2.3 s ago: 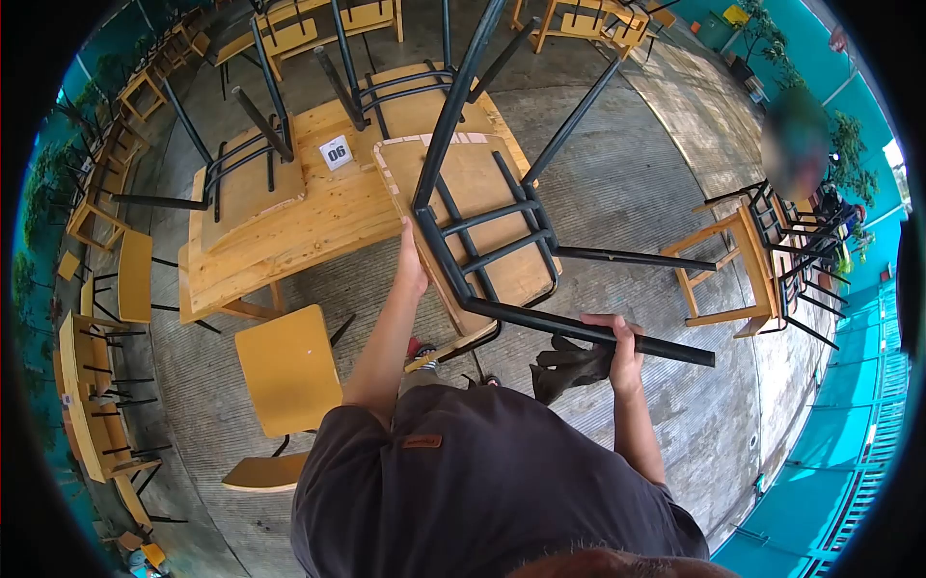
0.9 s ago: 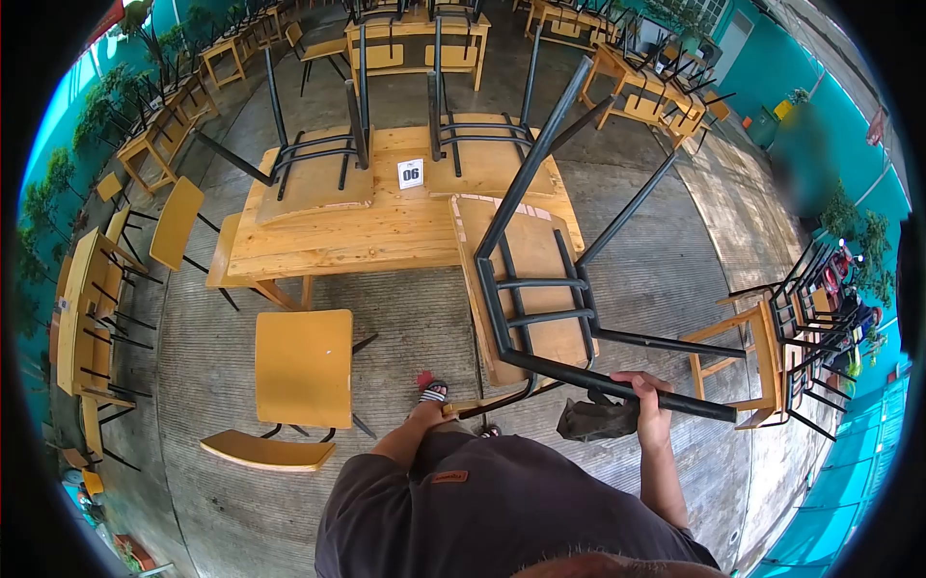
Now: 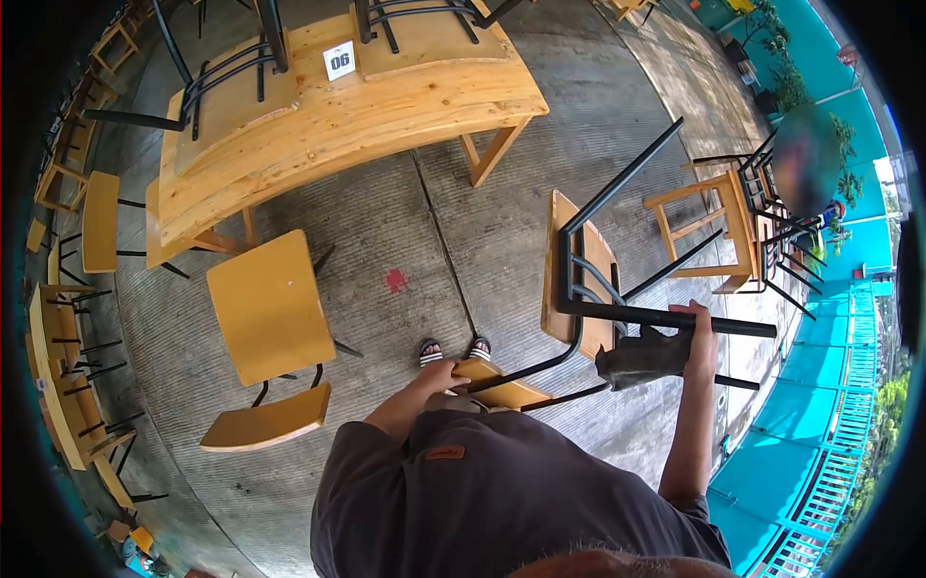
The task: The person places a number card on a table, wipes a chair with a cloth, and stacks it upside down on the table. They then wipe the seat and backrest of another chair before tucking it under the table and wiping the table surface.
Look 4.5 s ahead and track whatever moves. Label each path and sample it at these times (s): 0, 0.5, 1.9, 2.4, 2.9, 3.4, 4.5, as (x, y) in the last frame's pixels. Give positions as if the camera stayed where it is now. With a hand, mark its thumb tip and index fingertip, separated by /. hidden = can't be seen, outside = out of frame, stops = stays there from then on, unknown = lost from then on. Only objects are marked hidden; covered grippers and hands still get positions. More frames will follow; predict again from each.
yellow wooden chair with black metal legs: (579, 282) (561, 296) (449, 258) (490, 229) (533, 256) (539, 261) (544, 273)
dark gray cloth: (639, 360) (636, 353) (557, 299) (597, 353) (642, 349) (663, 332) (630, 406)
left hand: (468, 382)/(457, 367) (391, 354)/(416, 349) (542, 278)/(515, 288) (636, 268)/(611, 258) (658, 302)/(643, 294) (475, 408)/(455, 416) (492, 427)/(471, 435)
right hand: (700, 304)/(682, 302) (690, 307)/(670, 310) (573, 278)/(564, 283) (609, 328)/(597, 311) (643, 318)/(644, 310) (664, 307)/(660, 306) (633, 402)/(634, 406)

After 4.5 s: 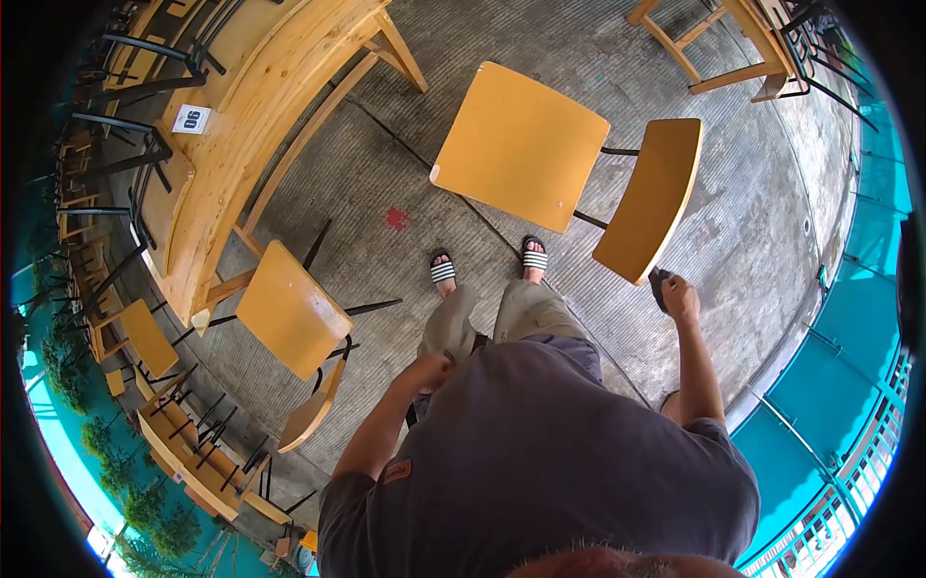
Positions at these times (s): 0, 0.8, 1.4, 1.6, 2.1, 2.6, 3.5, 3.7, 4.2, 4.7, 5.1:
dark gray cloth: (660, 286) (585, 243) (516, 209) (496, 162) (514, 123) (494, 111) (536, 159) (526, 168) (521, 193) (495, 169) (593, 116)
left hand: (461, 366)/(446, 379) (382, 346)/(383, 345) (438, 187)/(431, 181) (455, 149)/(442, 141) (458, 152)/(442, 142) (453, 153)/(437, 139) (457, 153)/(447, 142) stops
right hand: (662, 280)/(667, 283) (510, 412)/(509, 415) (524, 210)/(524, 213) (497, 180)/(504, 169) (500, 129)/(498, 113) (479, 122)/(475, 105) (521, 167)/(527, 152) (527, 182)/(529, 167) (518, 202)/(521, 187) (486, 176)/(488, 161) (581, 118)/(592, 111)

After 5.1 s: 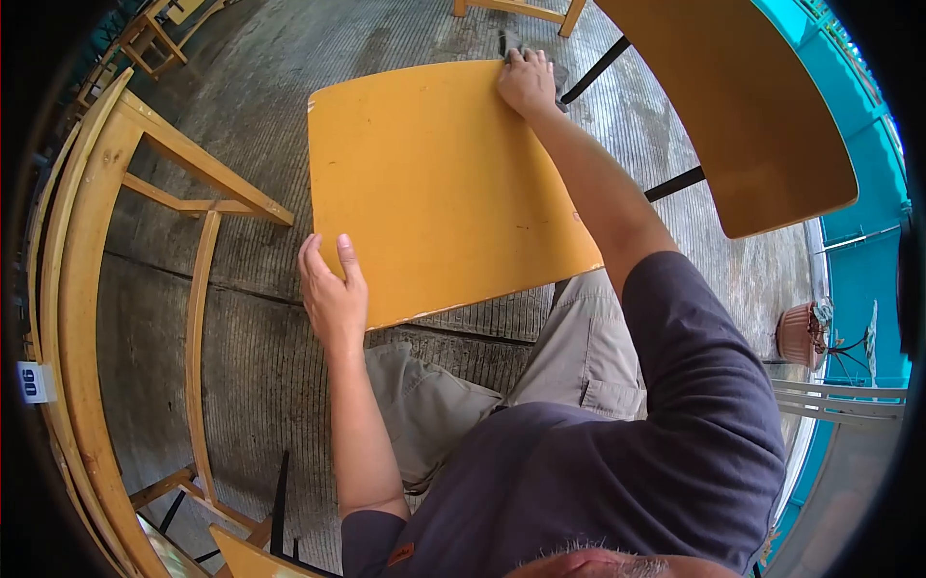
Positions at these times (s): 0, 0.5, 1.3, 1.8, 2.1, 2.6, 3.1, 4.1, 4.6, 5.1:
dark gray cloth: (515, 55) (331, 214) (423, 247) (492, 239) (520, 155) hidden outside (669, 40) (733, 34) (754, 69)
left hand: (344, 238)/(316, 237) (307, 253)/(279, 246) (264, 298)/(271, 262) (369, 250)/(342, 247) (369, 253)/(345, 250) (369, 259)/(345, 252) (377, 256)/(347, 243) (378, 265)/(344, 252) stops
right hand: (501, 67)/(506, 51) (311, 257)/(298, 237) (472, 268)/(447, 246) (523, 271)/(506, 241) (544, 186)/(533, 164) unknown

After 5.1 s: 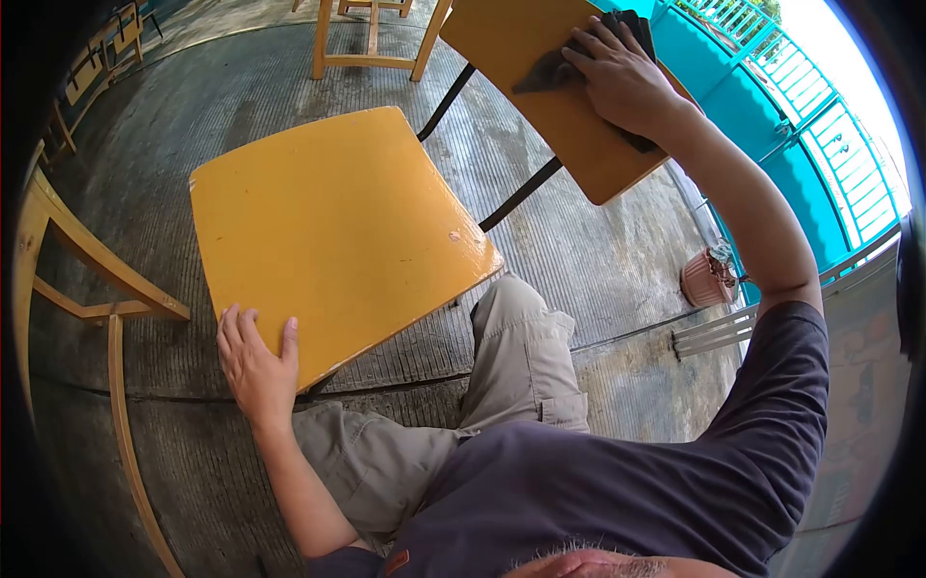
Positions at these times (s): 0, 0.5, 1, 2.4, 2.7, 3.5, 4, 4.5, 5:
dark gray cloth: (590, 58) (612, 98) (487, 14) (426, 115) (457, 150) (380, 218) (197, 189) (336, 207) (275, 347)
left hand: (287, 321)/(250, 316) (287, 323)/(248, 315) (284, 321)/(247, 312) (283, 322)/(249, 316) (285, 320)/(250, 316) (286, 317)/(254, 313) (262, 313)/(219, 305) (210, 368)/(190, 325) (200, 362)/(200, 331)
right hand: (597, 81)/(576, 53) (621, 113)/(596, 80) (478, 5)/outside (409, 134)/(403, 129) (462, 164)/(459, 162) (399, 213)/(392, 190) (212, 221)/(205, 205) (363, 229)/(350, 214) (320, 352)/(300, 339)

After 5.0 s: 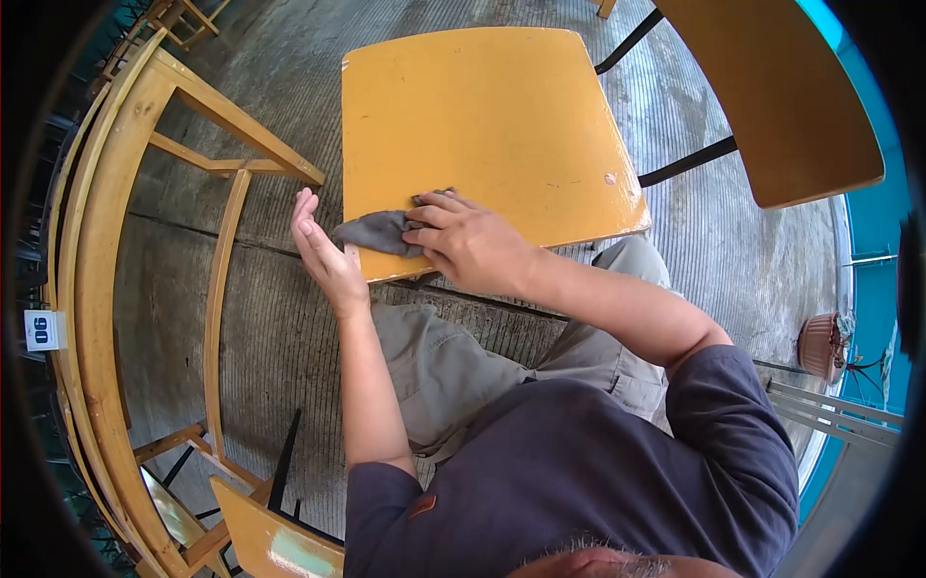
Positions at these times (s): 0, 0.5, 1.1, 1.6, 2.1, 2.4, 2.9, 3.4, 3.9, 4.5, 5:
dark gray cloth: (388, 230) (552, 89) (396, 214) (433, 107) (442, 156) (413, 132) (406, 102) (415, 101) (352, 110) (186, 367) (229, 535)
left hand: (305, 225)/(317, 197) (425, 215)/(390, 185) (405, 206)/(359, 184) (389, 203)/(357, 198) (352, 226)/(332, 222) (319, 188)/(310, 186) (305, 149)/(302, 152) (296, 229)/(276, 217) (193, 484)/(198, 483) (233, 538)/(245, 536) (231, 547)/(249, 548)
right hand: (432, 247)/(416, 229) (572, 116)/(566, 98) (440, 232)/(421, 212) (465, 119)/(455, 100) (477, 174)/(462, 154) (434, 147)/(427, 130) (418, 118)/(421, 99) (412, 109)/(419, 96) (358, 119)/(365, 100) (180, 360)/(182, 348) (234, 513)/(220, 521)

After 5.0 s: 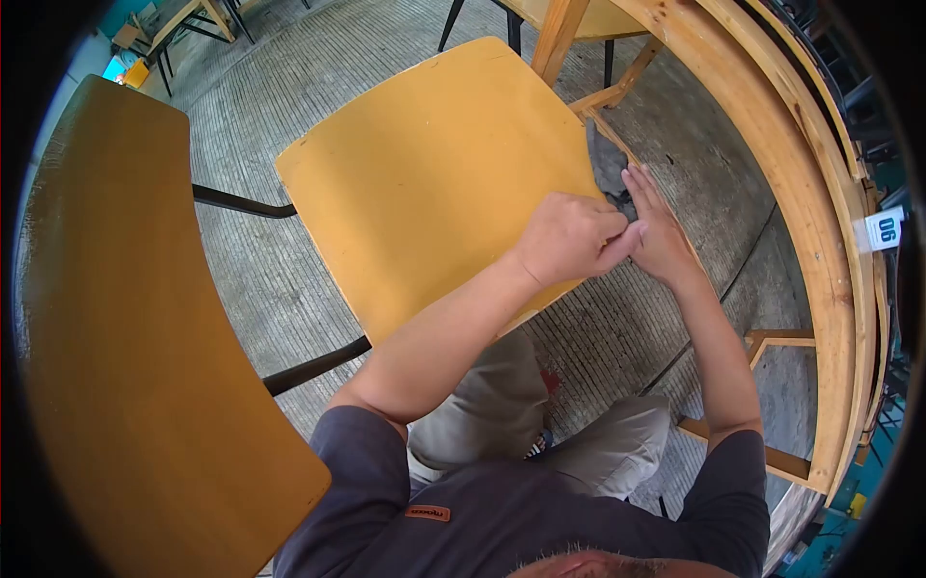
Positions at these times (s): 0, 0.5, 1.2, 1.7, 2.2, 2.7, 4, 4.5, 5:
dark gray cloth: (611, 171) (482, 48) (520, 116) (480, 237) (465, 199) (388, 100) (445, 350) (362, 227) (546, 235)
left hand: (638, 227)/(604, 241) (634, 224)/(596, 238) (627, 197)/(592, 220) (578, 150)/(553, 167) (523, 224)/(491, 172) (408, 109)/(381, 83) (464, 368)/(435, 323) (393, 242)/(357, 220) (556, 269)/(542, 219)
right hand: (619, 217)/(625, 169) (486, 60)/(483, 39) (528, 150)/(528, 132) (595, 187)/(609, 158) (590, 192)/(606, 167) unknown

